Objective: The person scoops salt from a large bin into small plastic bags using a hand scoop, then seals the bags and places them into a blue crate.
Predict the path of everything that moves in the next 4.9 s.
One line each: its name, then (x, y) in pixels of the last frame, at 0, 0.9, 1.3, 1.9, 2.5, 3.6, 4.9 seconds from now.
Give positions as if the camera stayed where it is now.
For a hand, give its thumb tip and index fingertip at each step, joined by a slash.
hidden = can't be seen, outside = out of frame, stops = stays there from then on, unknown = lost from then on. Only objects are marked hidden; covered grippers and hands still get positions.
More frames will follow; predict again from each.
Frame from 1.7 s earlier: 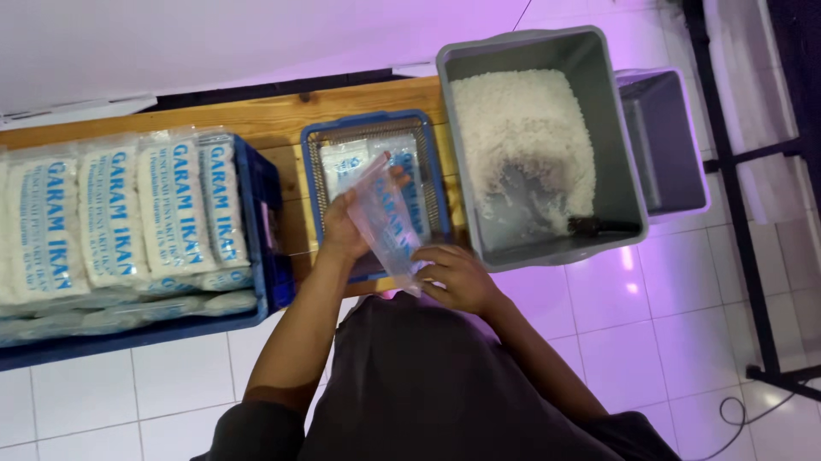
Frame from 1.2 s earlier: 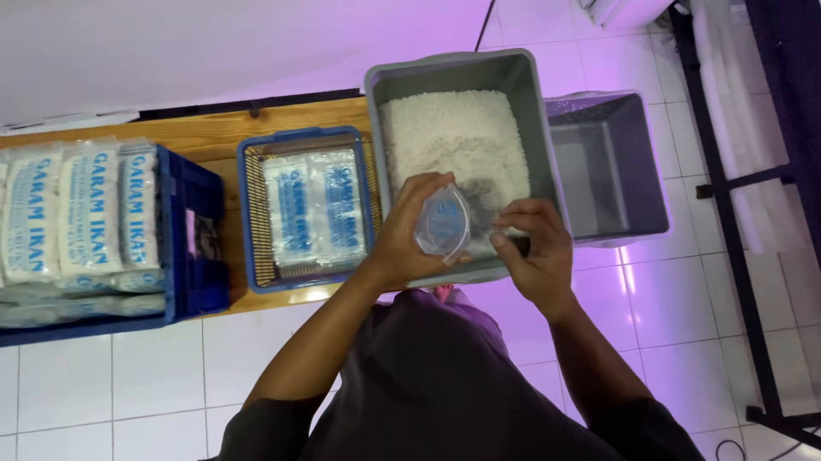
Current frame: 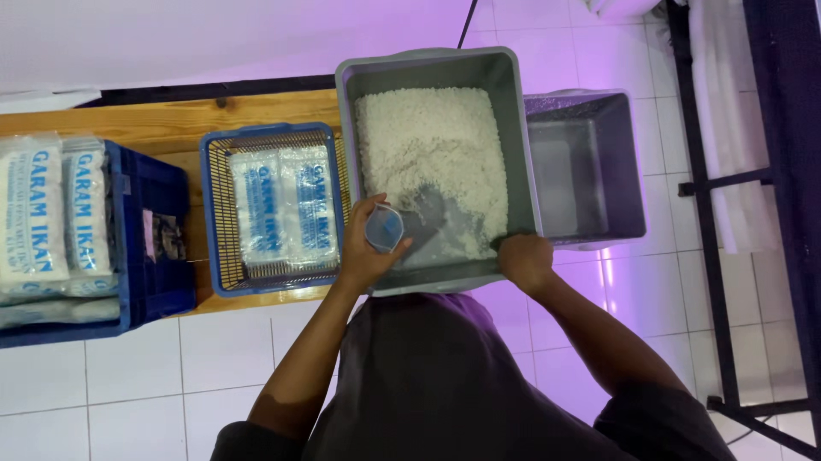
clear plastic bag with blue print: (385, 228) (380, 230) (382, 228) (402, 217) (411, 219) (400, 216) (409, 223)
small black hand scoop: (498, 245) (476, 238) (487, 212) (469, 199) (424, 215) (451, 186) (462, 216)
left hand: (411, 238)/(383, 195) (404, 239)/(374, 200) (408, 241)/(377, 197) (422, 234)/(404, 190) (431, 235)/(414, 187) (418, 231)/(400, 190) (425, 254)/(407, 191)
right hand: (513, 254)/(517, 265) (475, 238)/(494, 242) (502, 230)/(508, 238) (487, 214)/(494, 210) (452, 221)/(446, 209) (462, 200)/(471, 198) (482, 226)/(488, 225)

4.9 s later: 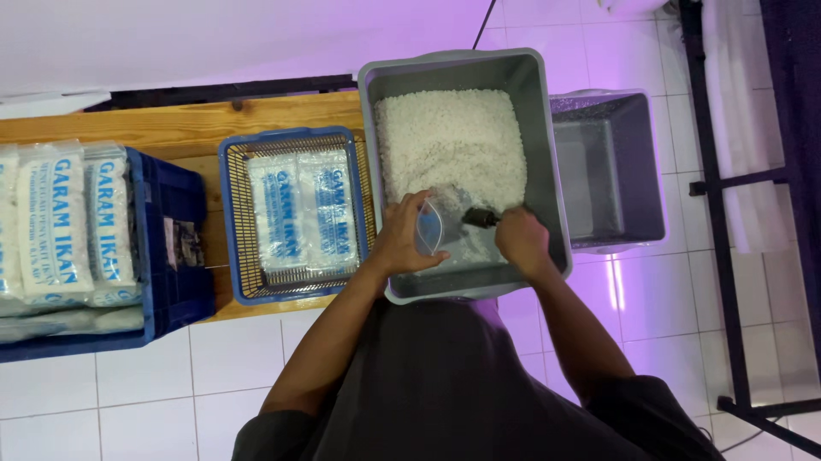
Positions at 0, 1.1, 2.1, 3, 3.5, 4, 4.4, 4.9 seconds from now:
small black hand scoop: (481, 218) (455, 209) (475, 178) (446, 221) (497, 212) (462, 181) (482, 195) (441, 219)
left hand: (449, 258)/(431, 194) (445, 243)/(425, 205) stops
right hand: (503, 228)/(508, 227) (480, 218)/(482, 206) (485, 192)/(492, 193) (468, 233)/(478, 223) (508, 226)/(521, 231) (473, 195)/(479, 194) (509, 204)/(507, 191) (463, 224)/(473, 223)

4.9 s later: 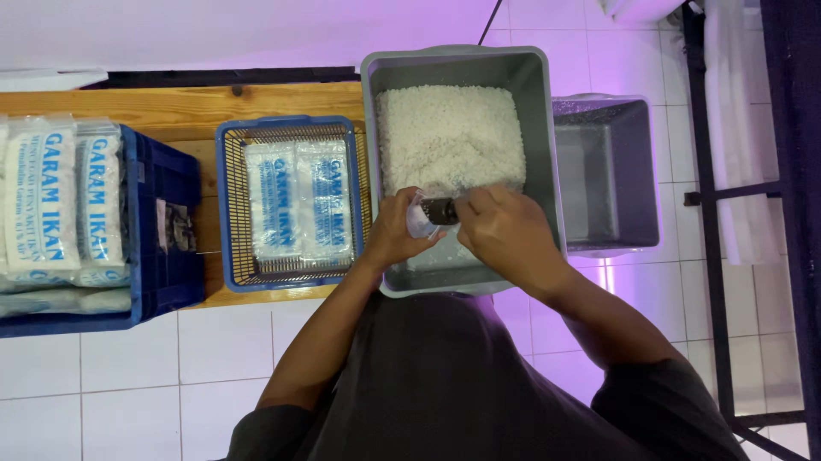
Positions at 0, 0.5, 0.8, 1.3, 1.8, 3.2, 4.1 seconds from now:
small black hand scoop: (440, 210) (495, 208) (471, 168) (484, 180) (440, 208) (468, 189) (482, 209)
right hand: (462, 216)/(472, 215) (512, 218)/(516, 224) (481, 183)/(486, 184) (507, 196)/(508, 186) (463, 216)/(467, 209) (496, 192)/(498, 184) (497, 221)/(503, 225)

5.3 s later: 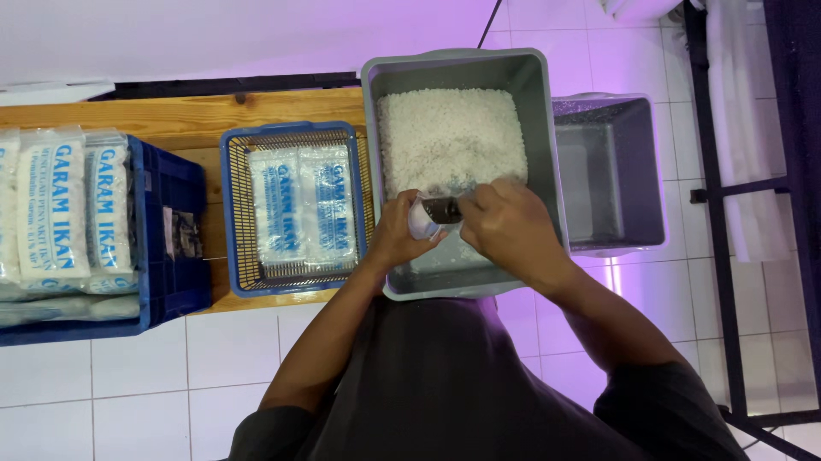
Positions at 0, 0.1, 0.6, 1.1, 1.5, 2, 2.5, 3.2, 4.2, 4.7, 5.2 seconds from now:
small black hand scoop: (443, 210) (447, 209) (466, 201) (456, 181) (458, 203) (478, 191) (460, 168) (465, 192) (458, 179) (464, 173) (441, 208)
right hand: (466, 214)/(472, 209) (475, 215)/(474, 207) (474, 218)/(488, 218) (475, 191)/(476, 185) (482, 212)/(489, 202) (497, 208)/(507, 195) (469, 182)/(476, 184) (494, 200)/(493, 186) (468, 191)/(478, 190) (488, 182)/(488, 175) (462, 210)/(475, 216)

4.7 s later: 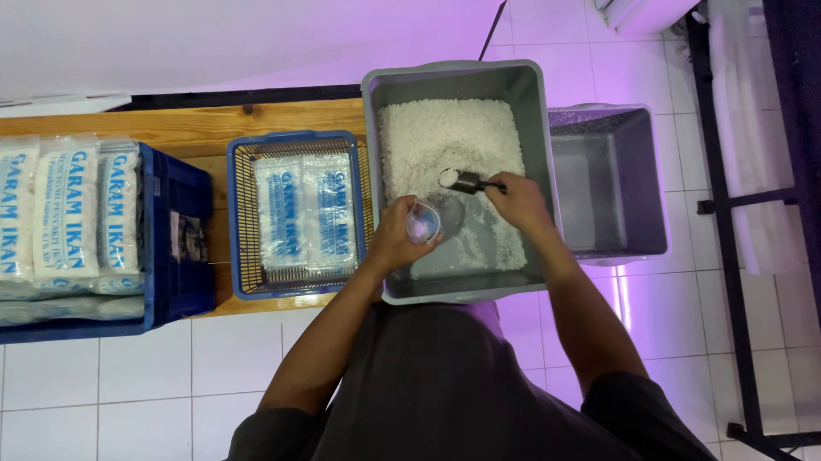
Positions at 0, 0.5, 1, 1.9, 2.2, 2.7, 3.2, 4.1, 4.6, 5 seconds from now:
small black hand scoop: (464, 182) (439, 214) (462, 235) (467, 190) (442, 215) (486, 195) (441, 182) (439, 215) (496, 201) (472, 179)
right hand: (488, 191)/(488, 184) (460, 216)/(472, 222) (477, 239)/(489, 246) (493, 194)/(499, 187) (462, 219)/(472, 214) (500, 203)/(513, 204) (453, 190)/(458, 188) (466, 217)/(470, 213) (508, 209)/(519, 215) (479, 191)/(492, 194)

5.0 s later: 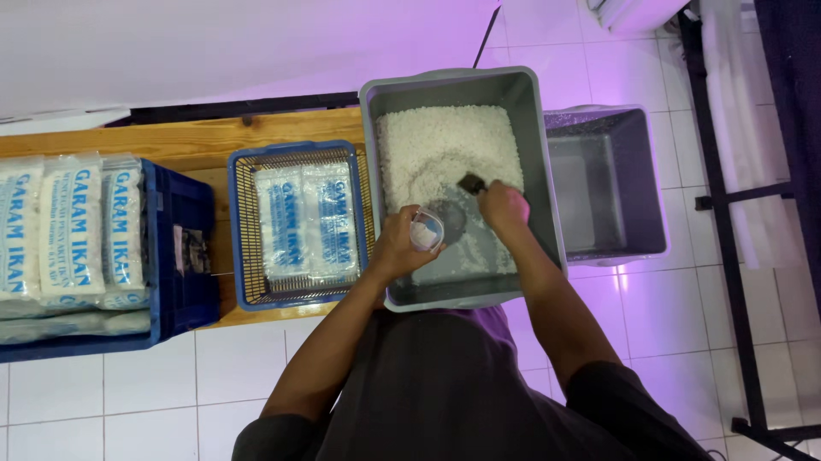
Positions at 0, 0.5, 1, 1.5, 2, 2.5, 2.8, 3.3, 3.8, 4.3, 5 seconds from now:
clear plastic bag with blue print: (426, 230) (424, 229) (423, 230) (422, 232) (429, 228) (450, 218) (462, 223) (465, 233) (443, 213) stops
small black hand scoop: (472, 184) (469, 179) (456, 215) (471, 208) (480, 239) (508, 252) hidden hidden hidden hidden hidden
left hand: (441, 247)/(419, 212) (441, 245)/(419, 212) (441, 244)/(417, 210) (436, 249)/(415, 212) (449, 242)/(425, 205) (477, 230)/(443, 193) (419, 218)/(422, 197) (473, 250)/(463, 204) (458, 227)/(433, 188) (455, 230)/(442, 200) (450, 222)/(441, 204)
right hand: (480, 196)/(492, 199) (483, 191)/(489, 189) (479, 217)/(484, 210) (496, 215)/(499, 204) (511, 249)/(506, 246) (445, 256)/(447, 226) (458, 249)/(466, 215) (470, 255)/(462, 223) (445, 249)/(444, 221) (445, 263)/(443, 239) (448, 253)/(447, 215)

